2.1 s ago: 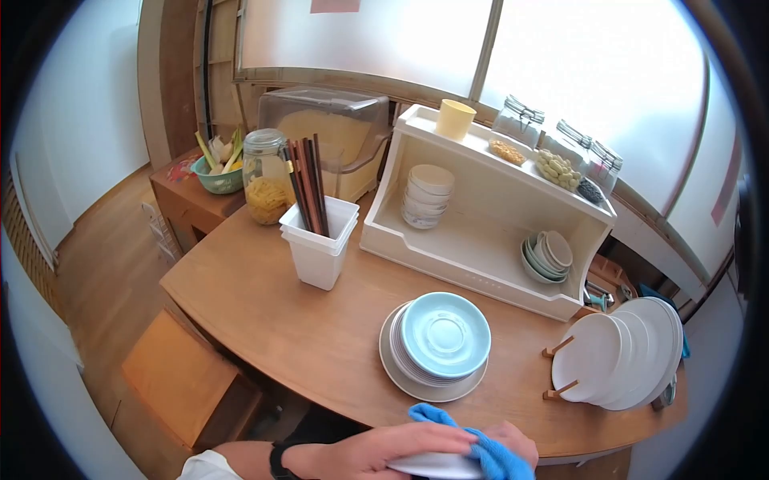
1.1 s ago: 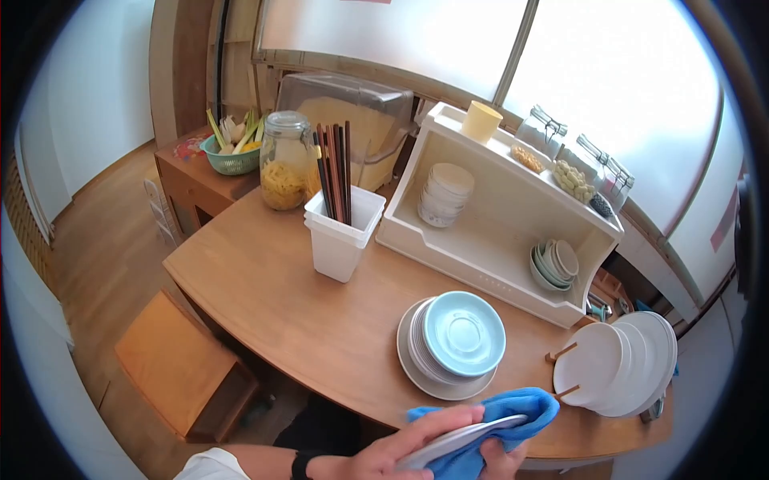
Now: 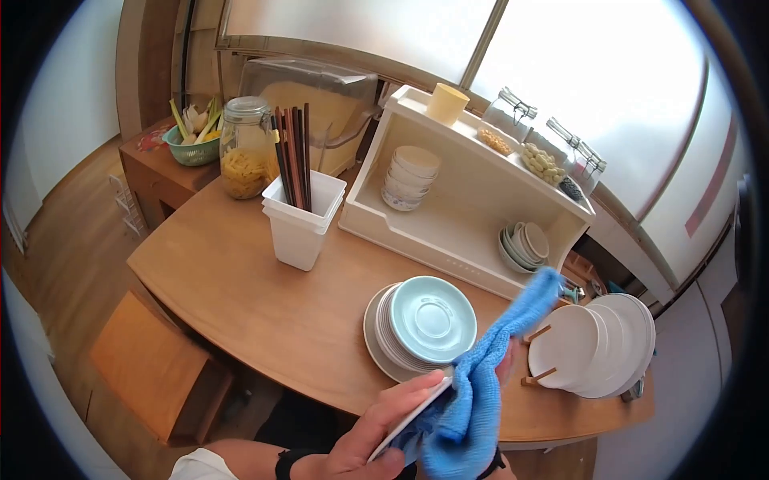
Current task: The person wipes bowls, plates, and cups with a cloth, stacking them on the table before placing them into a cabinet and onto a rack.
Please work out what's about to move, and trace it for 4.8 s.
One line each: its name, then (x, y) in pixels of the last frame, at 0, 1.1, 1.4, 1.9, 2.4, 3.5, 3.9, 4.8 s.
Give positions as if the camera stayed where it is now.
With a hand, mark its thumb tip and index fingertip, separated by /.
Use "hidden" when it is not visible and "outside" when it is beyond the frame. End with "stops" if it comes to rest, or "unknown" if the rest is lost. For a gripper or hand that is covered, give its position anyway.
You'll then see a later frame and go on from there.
blue cloth: (477, 390) (460, 397) (487, 420) (459, 423) (485, 415) (468, 429) (469, 429) (484, 436)
small white plate with thin rim line: (411, 418) (451, 448) (416, 432) (301, 337) (309, 320) (320, 332) stops
light blue saucer: (433, 319) (433, 319) (433, 319) (433, 319) (433, 319) (433, 319) (434, 321) (449, 439)
left hand: (395, 456)/(418, 383) outside/(442, 434) (397, 455)/(421, 413) (255, 306)/(278, 295) (281, 294)/(299, 291) (398, 303)/(385, 281) (410, 292)/(399, 286) (450, 438)/(476, 419)
right hand: (405, 419)/(458, 366) (436, 430)/(441, 405) (456, 436)/(464, 405) (459, 437)/(468, 403) (485, 424)/(497, 408) (452, 440)/(477, 421) (460, 438)/(483, 420) (489, 438)/(471, 416)

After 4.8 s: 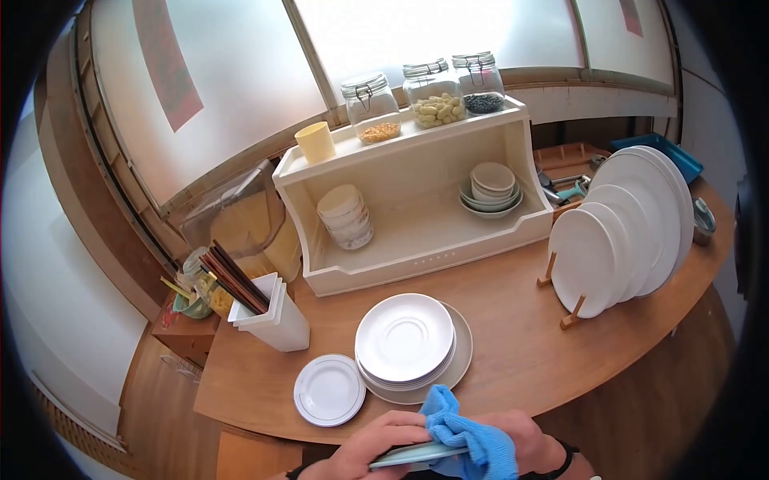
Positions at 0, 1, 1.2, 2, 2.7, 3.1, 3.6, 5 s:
blue cloth: (471, 439) (488, 408) (478, 440) (461, 419) (502, 400) (498, 398) (495, 413) (373, 410)
light blue saucer: (418, 455) (439, 436) (424, 456) (482, 461) (443, 412) (440, 425) (441, 453) (335, 397)
left hand: (406, 456)/(427, 433) (387, 465)/(380, 441) (404, 468)/(427, 435) outside/(416, 468) (402, 448)/(410, 406) (400, 455)/(396, 409) (389, 478)/(380, 444) (312, 428)/(342, 386)
right hand: (473, 441)/(449, 422) (477, 439)/(470, 412) (459, 449)/(457, 429) (460, 408)/(437, 382) (499, 404)/(480, 382) (483, 426)/(472, 396) (480, 449)/(441, 426) (400, 448)/(385, 404)

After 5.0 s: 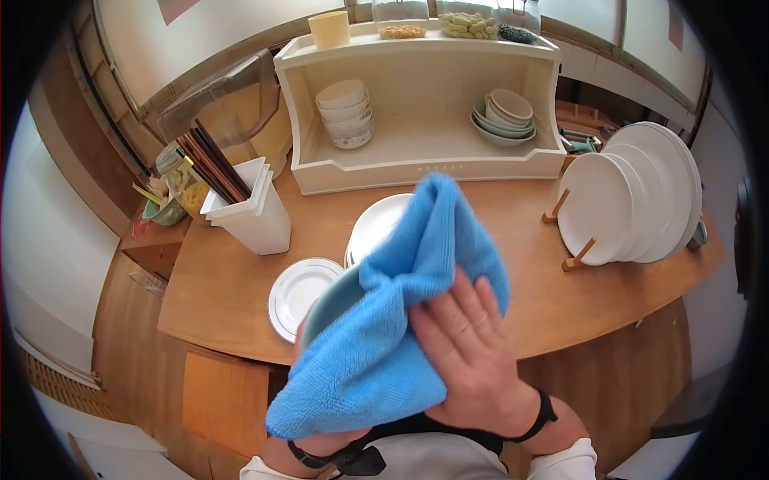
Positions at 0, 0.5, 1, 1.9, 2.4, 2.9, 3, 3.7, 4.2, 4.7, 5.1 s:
blue cloth: (384, 324) (496, 294) (503, 305) (569, 309) (567, 310) (564, 314) (566, 316) (560, 316) (553, 308) (504, 291) (458, 338)
light blue saucer: (333, 306) (376, 330) (451, 367) (282, 313) (298, 299) (303, 303) (304, 303) stops
white saucer: (382, 228) (382, 228) (382, 228) (382, 228) (382, 228) (382, 228) (382, 228) (382, 228) (394, 224) (464, 349) (465, 385)
left hand: (308, 348)/(344, 290) (292, 365)/(327, 302) (380, 400)/(398, 336) (235, 310)/(241, 293) (257, 291)/(261, 277) (270, 293)/(271, 277) (273, 292)/(274, 277) (360, 232)/(342, 219) (343, 223)/(343, 218) (397, 377)/(405, 331) (414, 409)/(422, 361)
right hand: (413, 378)/(404, 316) (452, 358)/(444, 306) (494, 379)/(471, 335) (573, 333)/(575, 318) (563, 341)/(571, 319) (554, 351)/(563, 325) (552, 352)/(562, 326) (545, 349)/(552, 326) (542, 336)/(544, 318) (489, 346)/(487, 310) (413, 404)/(418, 368)

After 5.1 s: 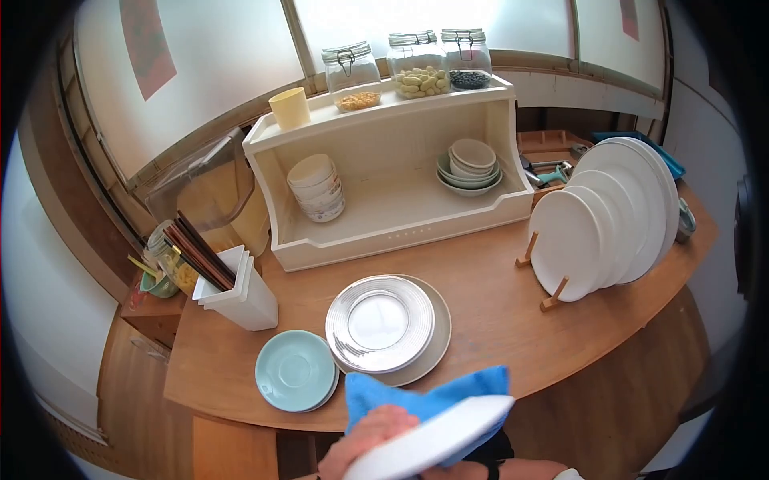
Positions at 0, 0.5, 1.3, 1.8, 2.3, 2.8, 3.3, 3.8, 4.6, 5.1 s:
blue cloth: (439, 394) (484, 383) (467, 365) (466, 363) (466, 374) (459, 381) (444, 382) (465, 402) (352, 423) (333, 436)
white saucer: (430, 442) (405, 433) (383, 429) (384, 424) (384, 434) (388, 436) (418, 437) (390, 409) (316, 381) (315, 384)
left hand: (385, 464)/(387, 426) (365, 458)/(364, 408) (367, 461)/(370, 407) (349, 461)/(359, 400) (361, 479)/(371, 409) outside/(351, 434) outside/(382, 431) (338, 430)/(365, 386) (302, 434)/(318, 391) outside/(304, 444)
right hand: (402, 456)/(404, 424) (428, 439)/(434, 393) (450, 411)/(441, 371) (444, 428)/(435, 370) (446, 428)/(439, 389) (456, 422)/(441, 393) (442, 422)/(431, 394) (433, 429)/(428, 402) (363, 461)/(357, 410) (364, 460)/(338, 419)

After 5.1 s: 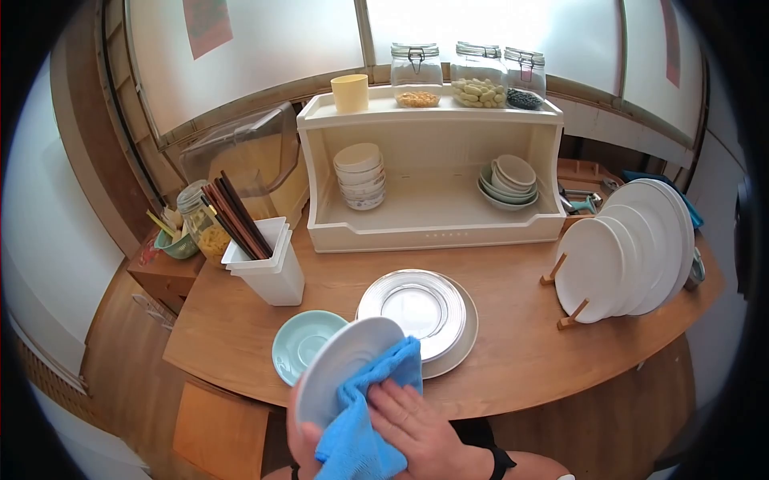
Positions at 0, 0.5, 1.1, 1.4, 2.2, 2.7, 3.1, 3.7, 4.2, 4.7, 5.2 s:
blue cloth: (363, 420) (424, 376) (503, 386) (496, 375) (534, 380) (508, 396) (566, 359) (563, 361) (563, 361) (489, 336) (477, 338)
white saucer: (346, 366) (356, 413) (418, 411) (421, 407) (435, 417) (381, 402) (287, 346) (309, 345) (314, 347) stops
large beige plate: (466, 340) (466, 340) (466, 340) (466, 340) (466, 340) (466, 340) (466, 340) (466, 340) (466, 340) (466, 340) (409, 369)
left hand: (320, 470)/(323, 426) (331, 457)/(338, 394) (373, 434)/(376, 401) (384, 447)/(369, 406) (391, 437)/(399, 397) (328, 402)/(327, 376) (249, 352)/(252, 330) (270, 346)/(275, 328) (278, 348)/(280, 335) (279, 347)/(286, 346) (275, 350)/(284, 347)
right hand: (388, 447)/(373, 402) (413, 420)/(409, 370) (455, 415)/(459, 385) (450, 413)/(452, 379) (484, 443)/(483, 418) (486, 420)/(479, 400) (533, 388)/(535, 375) (535, 385)/(537, 375) (535, 385)/(535, 376) (478, 366)/(471, 349) (465, 368)/(461, 353)

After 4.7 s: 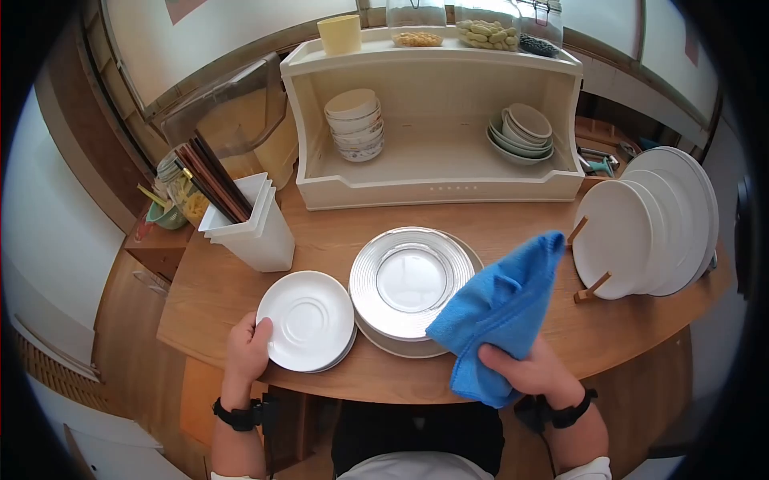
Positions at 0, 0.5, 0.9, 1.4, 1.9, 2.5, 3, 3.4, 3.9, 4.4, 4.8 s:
blue cloth: (502, 312) (488, 313) (508, 314) (578, 331) (571, 338) (568, 340) (566, 335) (558, 337) (404, 374) (400, 366) (419, 366)
plate with striped rim: (412, 281) (412, 281) (434, 289) (448, 293) (445, 292) (428, 282) (482, 401) (445, 385) (424, 342) (405, 373) (389, 397)
large beige plate: (412, 348) (408, 350) (431, 358) (456, 360) stops
left hand: (266, 320)/(275, 318) (262, 324)/(273, 319) (262, 323)/(273, 315) (260, 328)/(248, 302) (426, 289)/(396, 265) (400, 261)/(394, 239) (467, 464)/(487, 405) (407, 461)/(416, 375) (443, 377)/(442, 358) (427, 374)/(411, 335) (398, 408)/(374, 347)
right hand: (489, 348)/(481, 326) (474, 351)/(469, 329) (496, 354)/(495, 337) (551, 368)/(555, 339) (575, 363)/(569, 341) (576, 363)/(570, 341) (517, 388)/(524, 350) (502, 394)/(503, 349) (409, 445)/(410, 384) (413, 441)/(415, 372) (426, 435)/(452, 335)

